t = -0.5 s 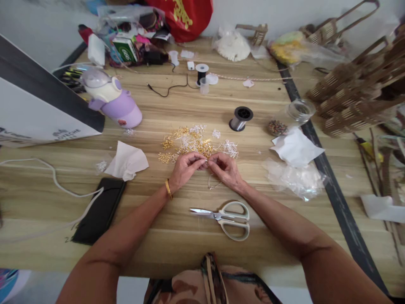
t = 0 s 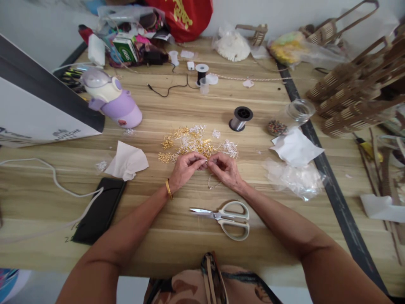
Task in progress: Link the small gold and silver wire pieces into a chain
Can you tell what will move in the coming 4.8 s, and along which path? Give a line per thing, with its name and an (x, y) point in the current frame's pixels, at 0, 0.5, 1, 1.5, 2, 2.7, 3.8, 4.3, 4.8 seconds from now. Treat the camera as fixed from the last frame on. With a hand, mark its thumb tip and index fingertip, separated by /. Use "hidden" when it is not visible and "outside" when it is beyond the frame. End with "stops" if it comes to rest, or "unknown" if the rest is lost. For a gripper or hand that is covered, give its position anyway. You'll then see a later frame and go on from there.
right hand: (209, 164)/(209, 167) (209, 164)/(209, 167) (209, 164)/(209, 166) (208, 164)/(209, 166) (208, 164)/(209, 166) (207, 164)/(209, 162) (208, 164)/(208, 166) (216, 159)/(211, 160) (207, 167)/(208, 165)

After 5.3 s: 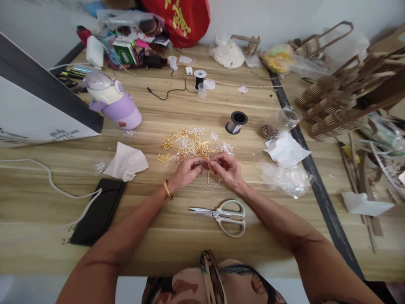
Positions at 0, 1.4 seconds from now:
right hand: (210, 164)/(210, 164) (214, 154)/(214, 156)

